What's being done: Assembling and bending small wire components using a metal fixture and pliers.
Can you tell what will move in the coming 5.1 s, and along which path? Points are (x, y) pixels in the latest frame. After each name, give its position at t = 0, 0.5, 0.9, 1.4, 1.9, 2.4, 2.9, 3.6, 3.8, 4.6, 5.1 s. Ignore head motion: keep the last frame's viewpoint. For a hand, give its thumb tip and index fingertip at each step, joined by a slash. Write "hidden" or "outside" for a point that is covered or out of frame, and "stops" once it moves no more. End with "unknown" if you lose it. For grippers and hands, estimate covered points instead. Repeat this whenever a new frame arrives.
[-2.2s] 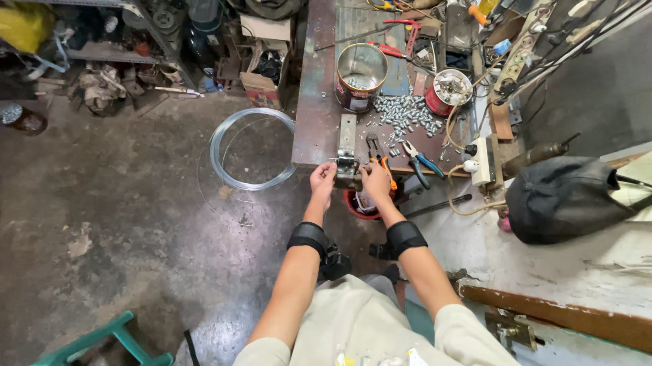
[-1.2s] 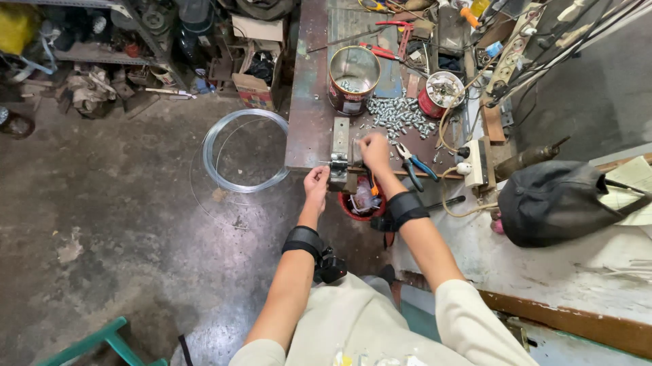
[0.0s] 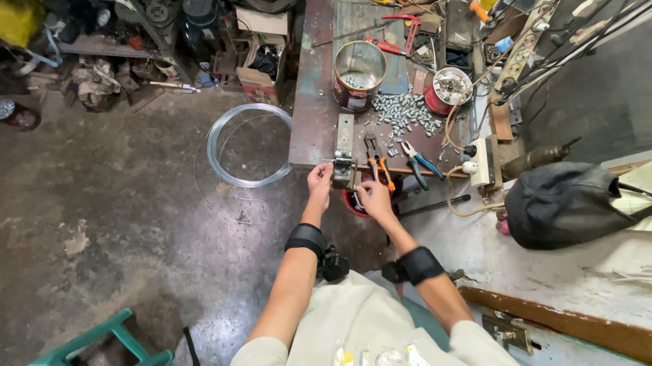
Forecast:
metal crank handle of the winding fixture: (354, 179) (357, 148) (358, 167) (355, 175) (362, 155) (359, 161) (362, 153) (358, 178) (359, 174) (362, 152) (358, 181)
right hand: (358, 188)/(360, 186) (360, 136)/(359, 138) (358, 164)/(359, 163) (359, 180)/(360, 181) (369, 148)/(372, 147) (361, 158)/(364, 163) (374, 146)/(371, 147) (363, 189)/(362, 184) (362, 183)/(362, 178) (373, 144)/(371, 139) (366, 192)/(363, 187)

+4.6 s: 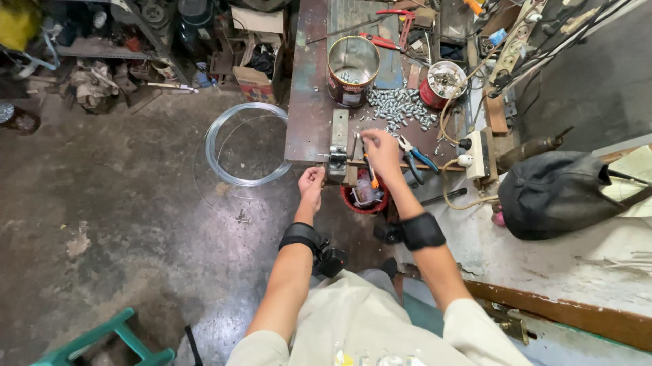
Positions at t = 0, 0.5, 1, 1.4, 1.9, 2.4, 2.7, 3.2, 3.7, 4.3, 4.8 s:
metal crank handle of the winding fixture: (354, 146) (352, 176) (356, 148) (353, 179) (356, 156) (357, 170) (356, 145) (353, 164) (357, 154) (354, 177) (356, 150)
right hand: (365, 138)/(363, 134) (360, 187)/(357, 182) (365, 135)/(363, 132) (360, 195)/(360, 189) (360, 148)/(361, 147) (365, 168)/(366, 165) (362, 131)/(364, 130) (356, 171)/(359, 171) (365, 149)/(366, 147) (357, 183)/(360, 182) (363, 134)/(364, 133)

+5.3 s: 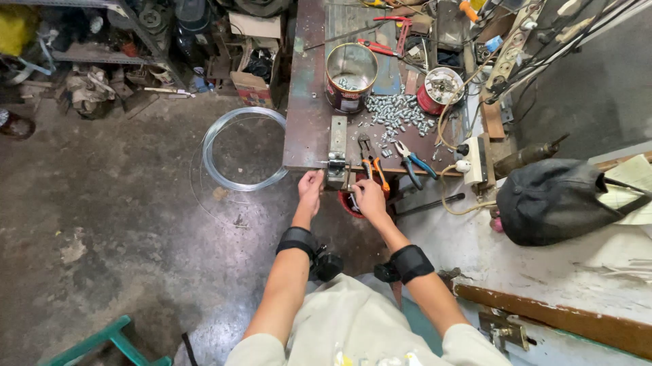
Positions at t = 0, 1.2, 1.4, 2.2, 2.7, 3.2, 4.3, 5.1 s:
left hand: (322, 172)/(320, 177) (320, 180)/(317, 185) (322, 179)/(319, 184) (321, 174)/(319, 179) (321, 172)/(318, 178) (325, 175)/(322, 180) (324, 189)/(325, 185) (324, 185)/(325, 183)
right hand: (354, 186)/(357, 185) (353, 176)/(356, 172) (360, 196)/(359, 189) (357, 199)/(356, 191) (354, 162)/(353, 160) (354, 191)/(357, 187) (355, 195)/(357, 191) (356, 174)/(357, 173)

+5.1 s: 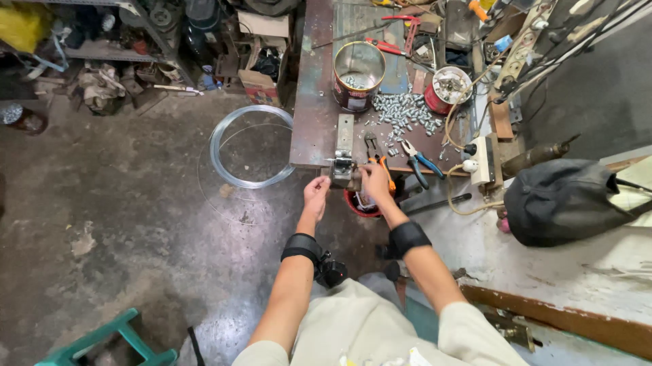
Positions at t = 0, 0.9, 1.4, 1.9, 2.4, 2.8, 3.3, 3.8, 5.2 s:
metal crank handle of the winding fixture: (358, 169) (354, 182) (358, 159) (355, 182) (356, 181) (359, 161) (359, 155) (359, 159) (358, 176)
right hand: (360, 168)/(362, 167) (361, 194)/(363, 193) (360, 149)/(362, 147) (359, 189)/(361, 187) (360, 194)/(363, 190) (369, 155)/(369, 152) (368, 145)/(369, 142) (368, 149)/(369, 147) (358, 178)/(359, 177)

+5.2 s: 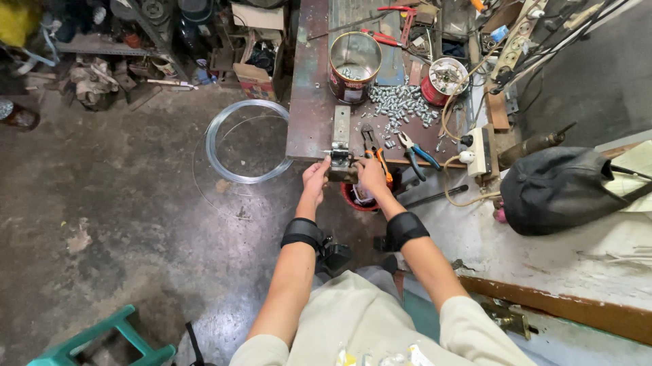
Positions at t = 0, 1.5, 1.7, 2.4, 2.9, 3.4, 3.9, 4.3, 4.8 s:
metal crank handle of the winding fixture: (356, 162) (357, 139) (355, 145) (356, 159) (356, 164) (359, 139) (358, 159) stops
left hand: (329, 157)/(325, 168) (329, 155)/(326, 163) (330, 156)/(327, 163) (330, 159)/(329, 168) (330, 158)/(330, 166) (332, 156)/(330, 165) (330, 153)/(326, 164) (332, 152)/(330, 154) (328, 149)/(326, 151)
right hand: (356, 163)/(357, 163) (363, 124)/(364, 124) (360, 134)/(362, 133) (358, 158)/(358, 156) (366, 170)/(364, 166) (364, 126)/(366, 126) (359, 157)/(361, 158) stops

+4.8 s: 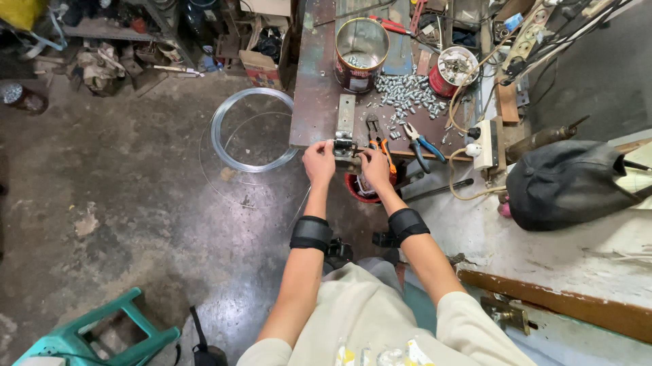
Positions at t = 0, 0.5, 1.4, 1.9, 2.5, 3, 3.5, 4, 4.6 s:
metal crank handle of the winding fixture: (360, 151) (358, 139) (361, 136) (358, 150) (363, 141) (358, 135) (359, 144) (366, 150) (363, 152)
length of thin wire with coiled end: (326, 147) (326, 144) (328, 147) (328, 145) (326, 147) (305, 145) (303, 147) (320, 120) (317, 129)
left hand: (330, 141)/(328, 143) (327, 144)/(329, 140) (329, 145)/(330, 150) (328, 144)/(330, 147) (327, 145)/(326, 148) (308, 144)/(308, 148) (305, 146)/(307, 150) (322, 122)/(320, 117) (354, 113)/(355, 111)
right hand: (361, 154)/(361, 152) (374, 124)/(367, 127) (399, 123)/(374, 131) (381, 126)/(367, 134) (424, 114)/(385, 106) (380, 121)/(365, 134) (389, 117)/(372, 131) (379, 128)/(372, 137) (362, 163)/(383, 141)

